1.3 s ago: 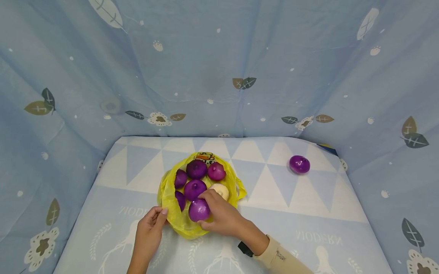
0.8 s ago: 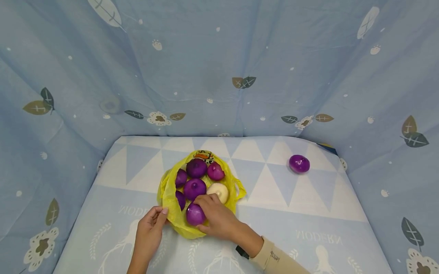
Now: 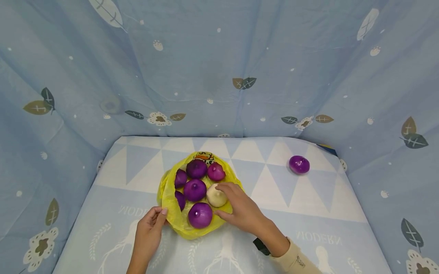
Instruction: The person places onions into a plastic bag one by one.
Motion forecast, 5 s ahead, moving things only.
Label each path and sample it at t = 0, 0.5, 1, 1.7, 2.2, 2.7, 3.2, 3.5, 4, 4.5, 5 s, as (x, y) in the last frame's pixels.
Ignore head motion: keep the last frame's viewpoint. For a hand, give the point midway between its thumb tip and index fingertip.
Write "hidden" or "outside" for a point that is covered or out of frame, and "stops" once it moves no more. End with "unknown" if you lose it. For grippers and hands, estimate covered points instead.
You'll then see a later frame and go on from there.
right hand: (213, 201) (236, 187) (262, 179) (294, 167) (300, 166) (302, 163) (301, 165) (301, 166) (299, 167) (298, 168) (297, 170)

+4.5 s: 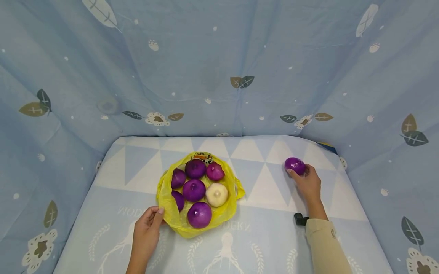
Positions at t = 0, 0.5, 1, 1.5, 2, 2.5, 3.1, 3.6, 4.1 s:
deep purple onion: (295, 167) (294, 168) (293, 170) (287, 173) (271, 173) (240, 185) (213, 194) (205, 197) (204, 197)
right hand: (297, 167) (296, 169) (296, 171) (289, 173) (271, 175) (240, 186) (213, 194) (203, 198) (203, 198)

